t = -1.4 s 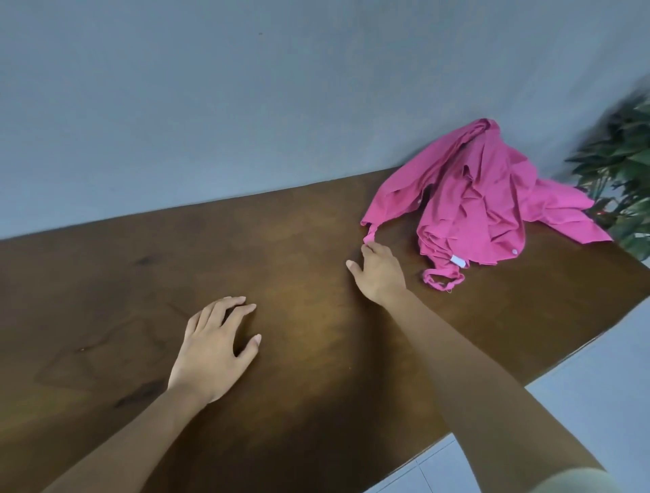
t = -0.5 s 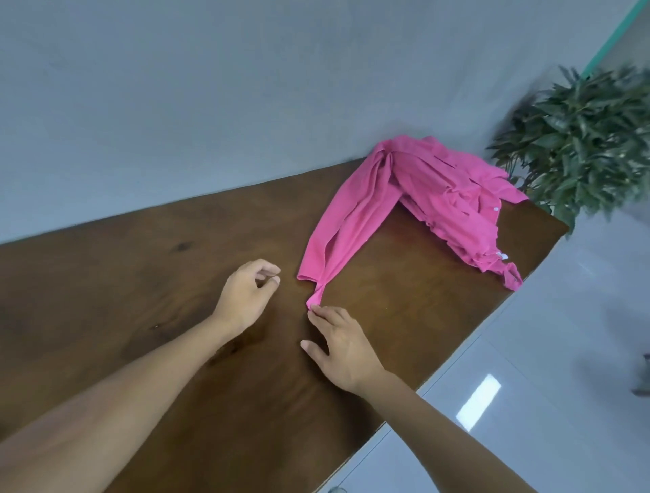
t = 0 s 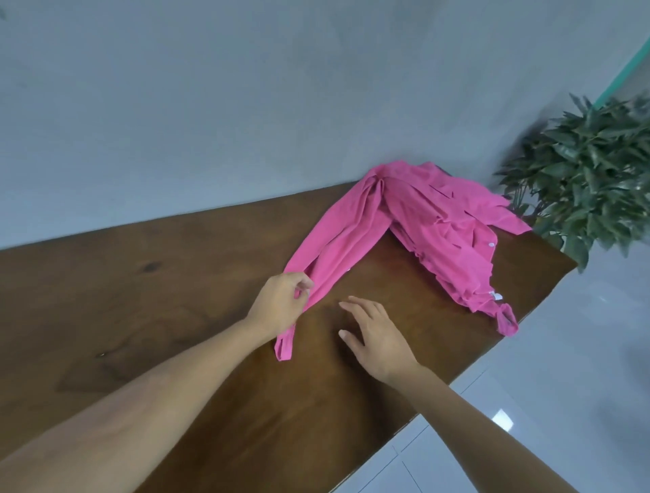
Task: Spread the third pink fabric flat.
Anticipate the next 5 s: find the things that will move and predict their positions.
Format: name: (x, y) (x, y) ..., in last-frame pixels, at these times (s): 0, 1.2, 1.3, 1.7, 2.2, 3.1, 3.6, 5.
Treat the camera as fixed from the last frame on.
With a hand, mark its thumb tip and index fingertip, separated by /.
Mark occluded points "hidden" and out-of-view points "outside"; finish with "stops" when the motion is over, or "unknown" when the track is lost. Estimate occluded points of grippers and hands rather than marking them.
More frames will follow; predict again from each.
pink fabric with white snaps: (361, 219) (337, 198) (332, 183) (366, 55) outside outside outside outside
left hand: (306, 290)/(313, 287) (270, 165)/(275, 174) (258, 138)/(263, 147) outside outside outside outside unknown
right hand: (343, 330)/(343, 302) (365, 192)/(358, 188) (372, 169)/(362, 165) outside outside outside (78, 36)/(82, 37) outside

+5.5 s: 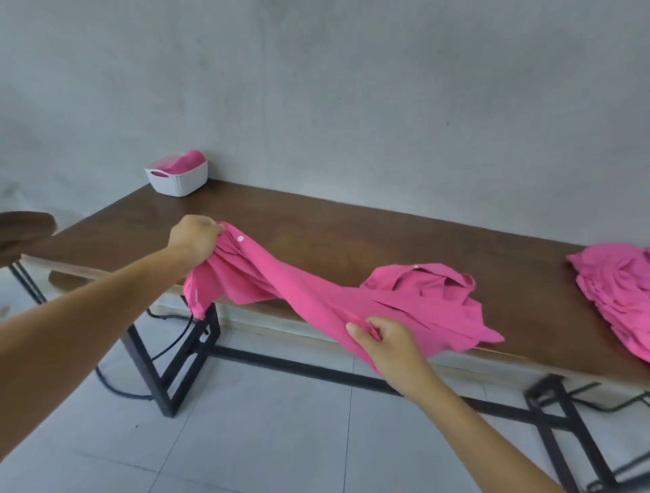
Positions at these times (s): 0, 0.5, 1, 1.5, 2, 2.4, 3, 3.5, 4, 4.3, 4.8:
pink fabric with white snaps: (335, 305) (243, 328) (183, 359) (178, 355) (215, 384) (286, 386) (349, 367) (342, 330) (335, 301) (335, 291) (345, 273)
left hand: (219, 225)/(223, 241) (110, 211)/(113, 229) (58, 156)/(66, 175) (16, 231)/(30, 229) (80, 282)/(88, 291) (142, 282)/(141, 298) (236, 269)/(223, 278) (246, 264)/(240, 269) (264, 232)/(257, 235) (272, 219)/(266, 224) (288, 205)/(281, 208)
right hand: (349, 326)/(379, 343) (328, 358)/(317, 345) (365, 336)/(354, 332) (425, 340)/(412, 319) (469, 336)/(455, 333) (481, 339)/(476, 345) (488, 328)/(495, 341) (469, 307)/(476, 316) (456, 278)/(462, 287) (453, 264)/(458, 273) (450, 244)/(455, 252)

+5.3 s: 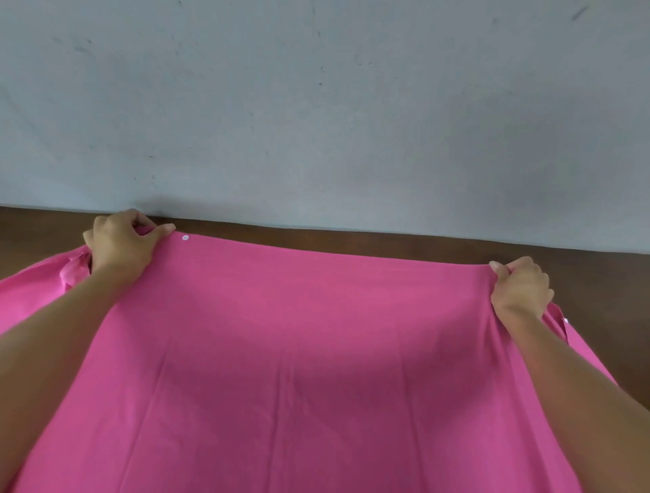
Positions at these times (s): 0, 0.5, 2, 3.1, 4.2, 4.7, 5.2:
pink fabric with white snaps: (315, 376) (321, 348) (324, 409) outside outside outside outside
left hand: (172, 223)/(156, 233) (182, 211)/(160, 219) outside/(42, 442) outside outside outside outside
right hand: (497, 263)/(503, 278) (485, 237)/(490, 249) (222, 435)/(221, 405) outside/(154, 444) outside outside outside

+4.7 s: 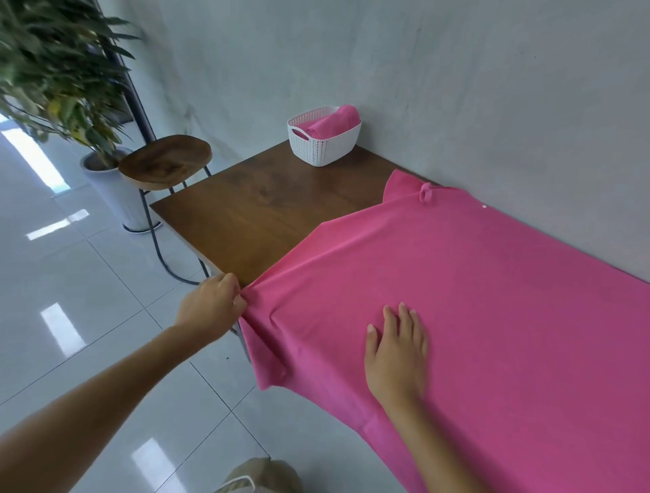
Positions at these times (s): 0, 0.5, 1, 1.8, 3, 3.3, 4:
pink fabric with white snaps: (477, 330) (478, 333) (456, 324) (459, 309) (474, 328) (456, 322) (456, 322)
left hand: (239, 296)/(235, 296) (248, 303)/(261, 292) (248, 292)/(248, 283) (324, 218)/(326, 213) (399, 183)/(402, 173) (409, 198)/(414, 194) (547, 397)/(544, 396)
right hand: (377, 329)/(392, 316) (377, 328)/(391, 315) (377, 328)/(392, 315) (397, 293)/(409, 288) (405, 293)/(416, 283) (422, 303)/(432, 300) outside

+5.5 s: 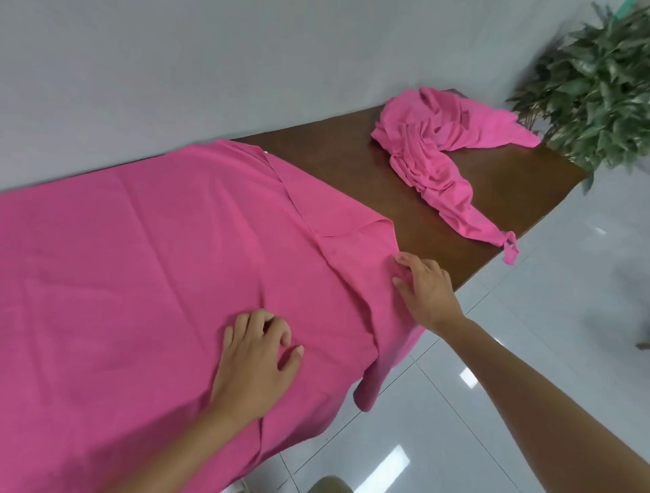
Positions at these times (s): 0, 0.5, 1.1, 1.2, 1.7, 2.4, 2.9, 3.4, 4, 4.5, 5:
pink fabric with white snaps: (183, 305) (220, 307) (289, 301) (289, 301) (289, 301) (311, 279) (318, 276) (325, 277) (355, 274) (372, 270) (383, 273)
crumpled pink fabric: (437, 147) (437, 147) (443, 133) (441, 136) (453, 140) stops
left hand: (296, 349)/(280, 349) (297, 342)/(287, 328) (348, 310)/(324, 294) (376, 298)/(352, 274) (397, 288)/(378, 260) (399, 286)/(379, 257) (399, 285)/(378, 257) stops
right hand: (396, 277)/(399, 258) (414, 232)/(408, 221) (442, 219)/(422, 195) (451, 221)/(431, 198) (494, 197)/(484, 182) (444, 247)/(428, 240) (455, 213)/(445, 200) (449, 231)/(451, 230) (480, 217)/(459, 222) (496, 213)/(490, 220) (510, 221)/(509, 234)

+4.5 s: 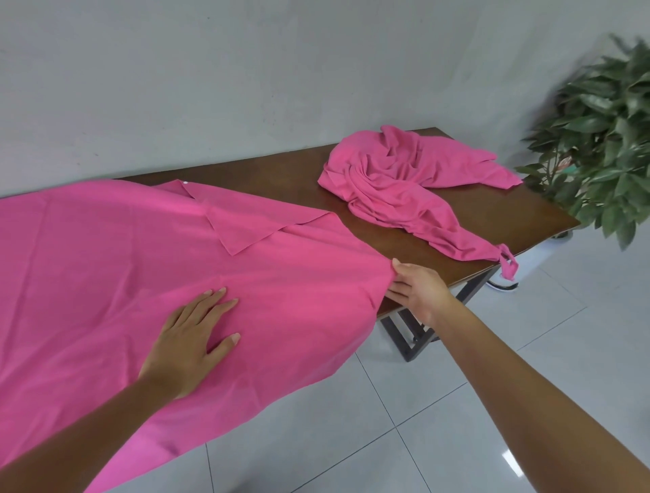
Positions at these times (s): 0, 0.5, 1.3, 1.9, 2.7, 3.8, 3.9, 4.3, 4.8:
pink fabric with white snaps: (162, 310) (162, 314) (169, 307) (148, 284) (189, 246) (221, 260) (221, 262) (229, 274) (248, 267)
crumpled pink fabric: (401, 178) (401, 178) (401, 178) (401, 178) (390, 157) (413, 170) stops
left hand: (234, 334)/(232, 299) (233, 335)/(232, 300) (234, 336)/(234, 301) (191, 268)/(193, 254) (257, 201)/(251, 187) (279, 192)/(272, 175) (277, 196)/(271, 179) (291, 183)/(287, 167) (309, 185)/(305, 170)
right hand: (389, 262)/(387, 268) (402, 272)/(400, 287) (402, 296)/(413, 315) (278, 255)/(274, 246) (310, 180)/(313, 166) (329, 196)/(331, 186) (317, 206)/(322, 198) (328, 256)/(338, 241) (379, 289)/(390, 279)

